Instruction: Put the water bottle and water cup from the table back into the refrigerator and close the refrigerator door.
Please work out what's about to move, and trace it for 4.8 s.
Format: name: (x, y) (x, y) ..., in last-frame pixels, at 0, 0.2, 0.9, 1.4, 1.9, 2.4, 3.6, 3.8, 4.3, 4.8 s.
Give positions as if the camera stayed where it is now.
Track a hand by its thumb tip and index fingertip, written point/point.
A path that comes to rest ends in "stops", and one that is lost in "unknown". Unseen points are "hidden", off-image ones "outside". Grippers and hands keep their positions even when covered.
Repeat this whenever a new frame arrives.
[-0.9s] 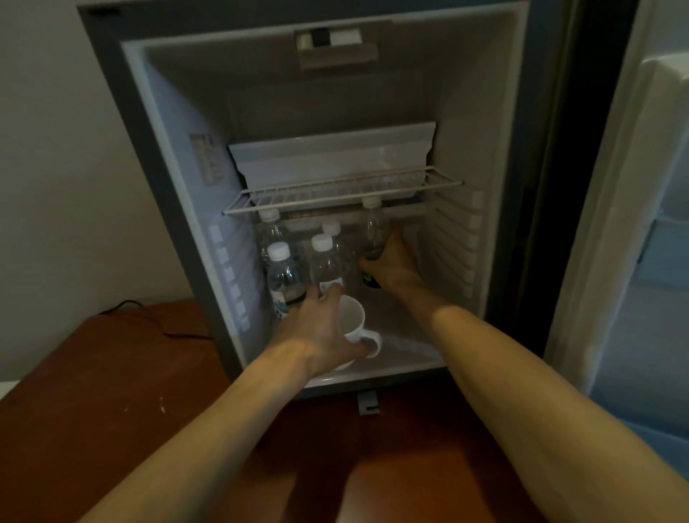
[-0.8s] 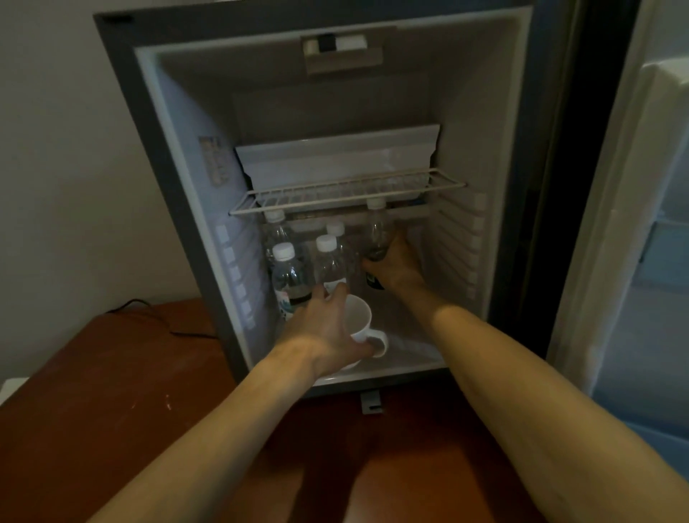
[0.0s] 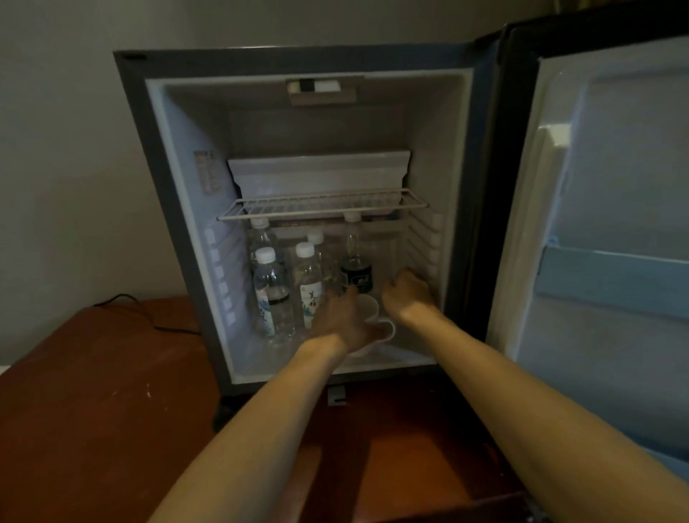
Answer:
mini refrigerator door: (608, 264) (608, 264) (608, 264) (608, 264) (608, 264) (608, 264) (602, 260) (598, 263) (568, 309) (390, 317)
left hand: (394, 333)/(358, 292) (394, 324)/(358, 286) (384, 324)/(354, 274) (322, 357)/(303, 314) (412, 382)/(376, 328) outside outside outside outside/(585, 452) (272, 499)/(259, 416)
right hand: (390, 278)/(396, 281) (391, 280)/(391, 287) (364, 287)/(369, 281) (348, 312)/(352, 288) (453, 378)/(458, 329) outside outside outside unknown

